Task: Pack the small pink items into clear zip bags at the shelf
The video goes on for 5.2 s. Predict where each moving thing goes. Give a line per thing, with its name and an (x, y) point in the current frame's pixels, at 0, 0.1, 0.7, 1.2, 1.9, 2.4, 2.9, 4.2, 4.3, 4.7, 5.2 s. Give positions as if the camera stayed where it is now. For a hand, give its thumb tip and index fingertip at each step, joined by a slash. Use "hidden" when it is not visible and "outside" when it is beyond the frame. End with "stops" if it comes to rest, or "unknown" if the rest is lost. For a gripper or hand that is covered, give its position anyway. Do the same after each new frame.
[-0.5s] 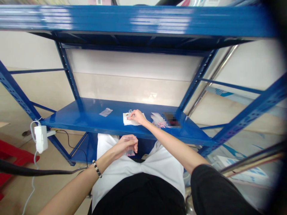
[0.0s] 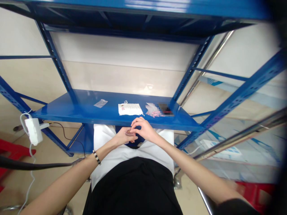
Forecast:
small clear zip bag: (131, 135) (132, 137) (142, 137) (139, 137) (140, 142) (140, 138) (140, 134) (149, 140) (149, 140) (147, 145) (154, 146)
left hand: (138, 137)/(134, 138) (140, 138)/(137, 139) (143, 144)/(145, 141) (133, 127)/(134, 132) (136, 131)/(136, 133) (135, 129)/(136, 132) (135, 130)/(135, 131) (140, 135)/(136, 142) (139, 135)/(136, 142) (139, 136)/(137, 142) (142, 137)/(135, 145)
right hand: (130, 129)/(132, 131) (132, 133)/(132, 135) (140, 130)/(140, 125) (139, 130)/(140, 132) (137, 132)/(137, 135) (138, 131)/(140, 135) (140, 129)/(139, 132) (140, 130)/(141, 134) (140, 131)/(141, 135) (140, 134)/(139, 136) (145, 135)/(147, 138)

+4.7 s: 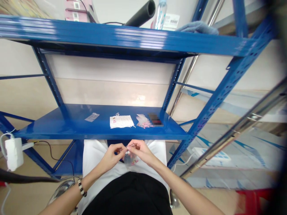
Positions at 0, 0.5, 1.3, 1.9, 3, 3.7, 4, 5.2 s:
small clear zip bag: (130, 158) (137, 159) (142, 119) stops
small clear zip bag: (92, 117) (92, 117) (92, 117) (92, 117) (92, 117) (96, 117) (95, 121) (124, 155)
left hand: (128, 148)/(127, 155) (131, 150)/(124, 158) (128, 150)/(122, 157) (129, 154)/(124, 161) (103, 122)/(103, 127) (97, 117)/(93, 111) (95, 122)/(95, 116) (127, 151)/(127, 150)
right hand: (128, 146)/(128, 148) (132, 147)/(136, 150) (143, 115)/(144, 114) (131, 110)/(128, 109) (115, 120)/(114, 119) (120, 114)/(120, 115) (121, 123)/(122, 124) (128, 144)/(129, 144)

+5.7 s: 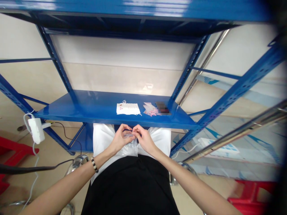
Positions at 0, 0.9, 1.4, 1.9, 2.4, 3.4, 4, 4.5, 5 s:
small clear zip bag: (130, 142) (129, 139) (125, 133) (121, 126) (117, 125) (117, 123) (117, 129) stops
left hand: (135, 137)/(130, 130) (135, 137)/(137, 140) (133, 134)/(133, 138) (120, 117)/(128, 122) (119, 115)/(124, 120) (125, 120)/(122, 121) (126, 125)/(125, 124) (123, 119)/(124, 121) (123, 119)/(122, 121)
right hand: (134, 132)/(133, 133) (131, 134)/(129, 139) (131, 128)/(129, 130) (124, 107)/(123, 107) (122, 105)/(122, 105) (120, 107)/(120, 107) (118, 120)/(117, 121) (122, 105)/(121, 106) (119, 103)/(119, 104)

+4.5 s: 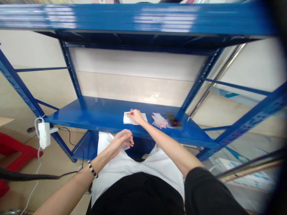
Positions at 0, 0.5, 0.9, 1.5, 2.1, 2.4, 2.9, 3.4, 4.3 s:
small clear zip bag: (126, 144) (125, 142) (126, 143) (127, 145) (124, 140) (125, 145) (137, 157) (138, 158) (141, 155)
left hand: (131, 133)/(132, 134) (132, 132)/(130, 133) (135, 140)/(134, 136) (134, 135)/(133, 137) (130, 131)/(128, 132) (134, 138)/(131, 137) (145, 156)/(143, 154) (146, 155)/(148, 155) (139, 142)/(138, 145)
right hand: (129, 115)/(128, 115) (127, 113)/(126, 113) (128, 133)/(127, 133) (128, 119)/(127, 120) (129, 112)/(128, 113) (129, 114)/(128, 115) (139, 146)/(139, 148) (141, 146)/(142, 153) (142, 144)/(141, 141)

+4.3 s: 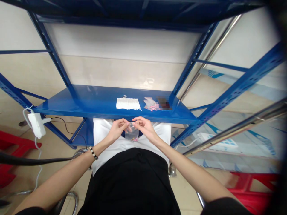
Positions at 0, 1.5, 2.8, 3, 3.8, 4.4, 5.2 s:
small clear zip bag: (132, 133) (131, 129) (136, 125) (143, 97) (151, 102) stops
left hand: (130, 123)/(130, 126) (130, 123)/(131, 125) (135, 116)/(136, 119) (135, 102)/(137, 104) (123, 98)/(127, 99) (122, 98)/(126, 95) (119, 103)/(123, 98)
right hand: (133, 124)/(133, 122) (134, 123)/(133, 126) (137, 112)/(138, 116) (146, 93)/(145, 96) (134, 105)/(135, 88) (134, 100)/(134, 95) (126, 116)/(126, 117)

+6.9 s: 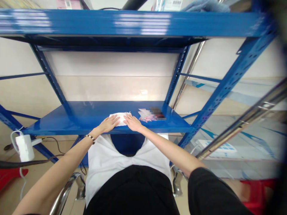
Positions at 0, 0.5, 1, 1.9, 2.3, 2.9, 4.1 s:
small clear zip bag: (145, 114) (144, 114) (146, 105) (124, 140) (123, 141) (125, 145) (127, 147)
left hand: (119, 123)/(120, 117) (119, 121)/(122, 116) (127, 131)/(132, 125) (125, 135)/(126, 139) (126, 136)/(124, 141) (127, 139)/(125, 140) (130, 143)/(127, 146)
right hand: (124, 121)/(124, 117) (146, 112)/(144, 109) (149, 107)/(147, 107) (146, 117)/(146, 118) (147, 111)/(150, 106) (130, 143)/(130, 144) (127, 146)/(128, 147)

